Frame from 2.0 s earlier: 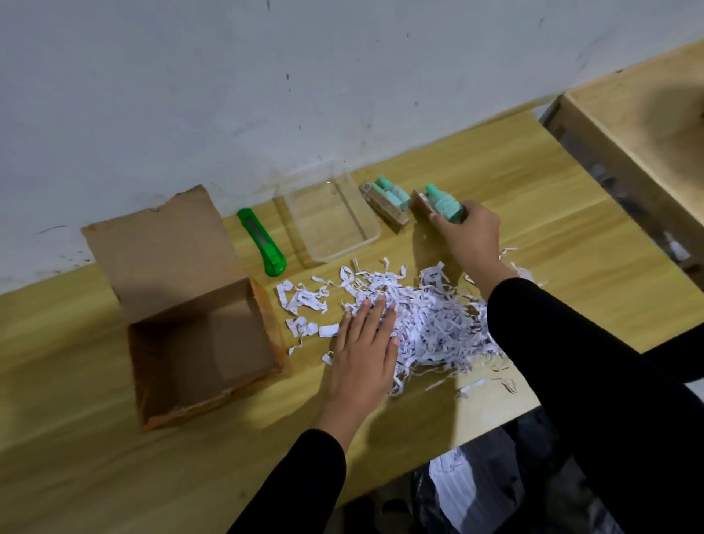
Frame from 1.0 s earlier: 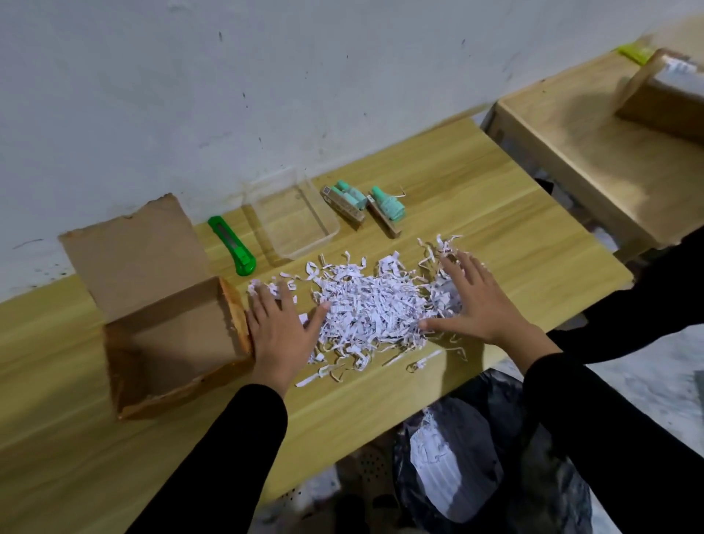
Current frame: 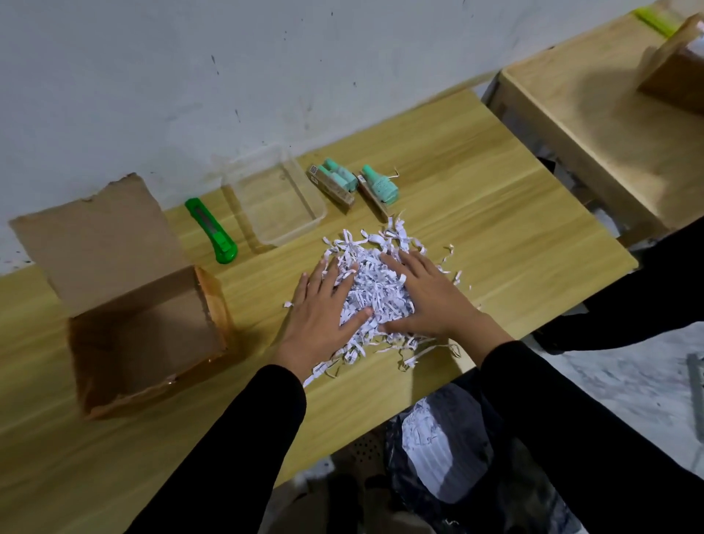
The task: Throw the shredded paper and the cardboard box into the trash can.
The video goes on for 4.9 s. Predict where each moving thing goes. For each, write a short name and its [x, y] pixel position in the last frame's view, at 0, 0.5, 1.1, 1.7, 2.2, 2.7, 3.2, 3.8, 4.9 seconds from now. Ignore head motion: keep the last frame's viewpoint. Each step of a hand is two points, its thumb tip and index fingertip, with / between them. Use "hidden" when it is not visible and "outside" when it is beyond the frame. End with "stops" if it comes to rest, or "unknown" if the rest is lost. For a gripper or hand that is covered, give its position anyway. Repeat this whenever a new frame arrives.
pile of white shredded paper: [377, 290] [370, 285] [491, 298] [497, 438] [432, 447] stops
small bunch of white paper scraps: hidden hidden [365, 251] [365, 251] [365, 251] [365, 251] [365, 251] [311, 266] [521, 387]
left hand: [370, 306]/[353, 263] [354, 304]/[345, 276] [497, 329]/[494, 302] [530, 480]/[534, 443] [541, 455]/[532, 433] [336, 295]/[329, 281] [303, 306]/[289, 281] [302, 305]/[288, 280] [369, 312]/[352, 282]
right hand: [377, 327]/[383, 251] [375, 304]/[375, 277] [518, 333]/[517, 308] [544, 507]/[577, 466] [573, 468]/[581, 435] [387, 348]/[428, 300] [340, 299]/[382, 238] [307, 266]/[305, 259] [527, 394]/[522, 400]

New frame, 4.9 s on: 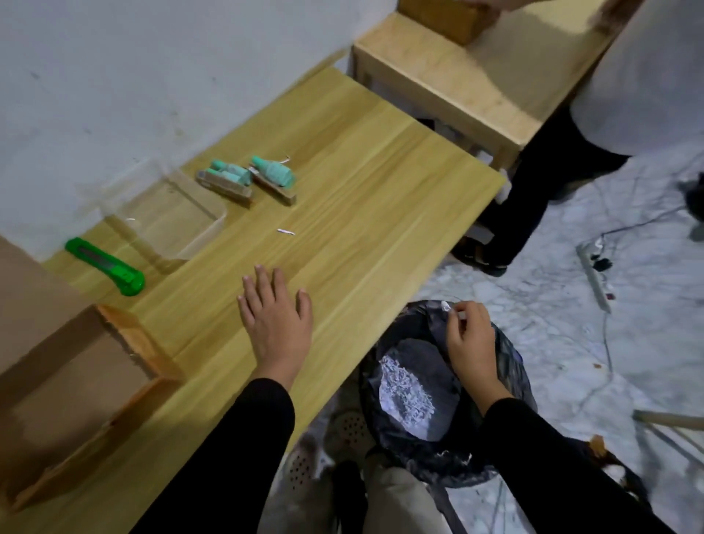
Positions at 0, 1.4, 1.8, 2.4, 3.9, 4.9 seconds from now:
left hand: [299, 291]/[274, 270] [264, 278]/[241, 258] [273, 250]/[250, 232] [272, 252]/[251, 236] [280, 297]/[261, 274] [226, 292]/[207, 268]
right hand: [452, 310]/[450, 316] [286, 260]/[285, 229] [312, 210]/[317, 179] [291, 175]/[276, 155] [424, 300]/[414, 299] [334, 247]/[329, 233]

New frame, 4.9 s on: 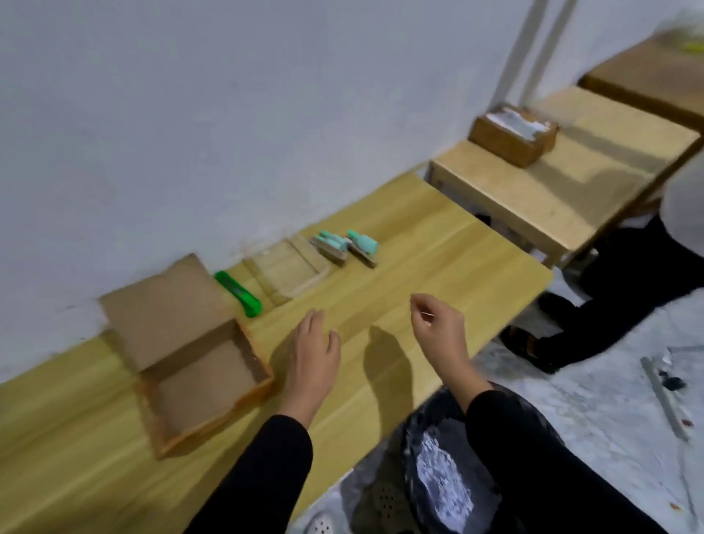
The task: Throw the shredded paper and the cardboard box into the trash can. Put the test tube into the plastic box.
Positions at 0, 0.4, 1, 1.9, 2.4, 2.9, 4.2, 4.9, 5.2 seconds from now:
teal bottle in clear pack: [363, 246] [363, 246] [363, 246] [363, 246] [363, 246] [363, 246] [304, 239] [299, 246] [293, 259]
pack of two teal tubes: [330, 244] [330, 244] [330, 244] [330, 244] [330, 244] [330, 244] [280, 247] [275, 253] [278, 265]
open brown cardboard box: [189, 356] [192, 356] [326, 285] [524, 482] [474, 486] hidden hidden hidden hidden
left hand: [332, 325]/[320, 306] [137, 407]/[111, 398] [277, 327]/[269, 303] [495, 451]/[486, 434] [443, 354]/[439, 339] [266, 267]/[251, 265] [269, 270]/[251, 252] stops
right hand: [415, 306]/[411, 296] [247, 356]/[254, 343] [383, 317]/[387, 303] [591, 533]/[577, 526] [539, 404]/[537, 415] [368, 251]/[374, 240] [285, 255]/[288, 227] [291, 263]/[284, 234] [298, 275]/[276, 247]

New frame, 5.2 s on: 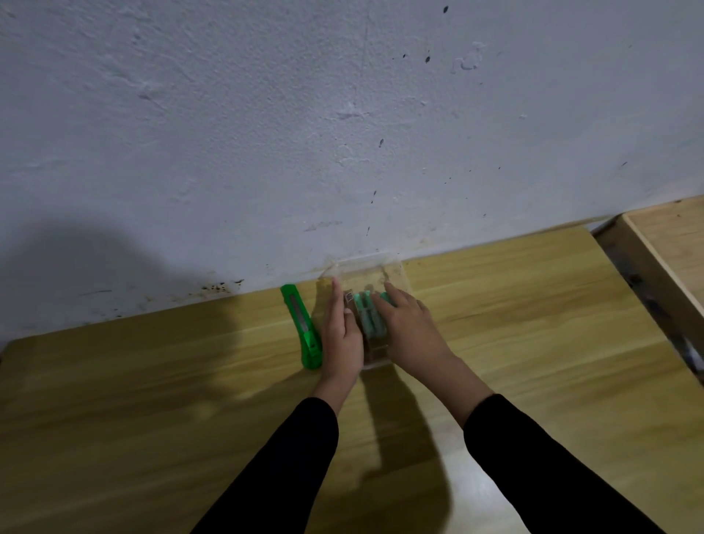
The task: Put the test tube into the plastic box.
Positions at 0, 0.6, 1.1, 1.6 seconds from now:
teal bottle in clear pack: [385, 303] [383, 298] [373, 289] [381, 291]
pack of two teal tubes: [365, 314] [362, 308] [356, 297] [359, 303]
right hand: [386, 338]/[371, 287] [378, 323]/[380, 286] [368, 299]/[378, 267] [375, 320]/[379, 292]

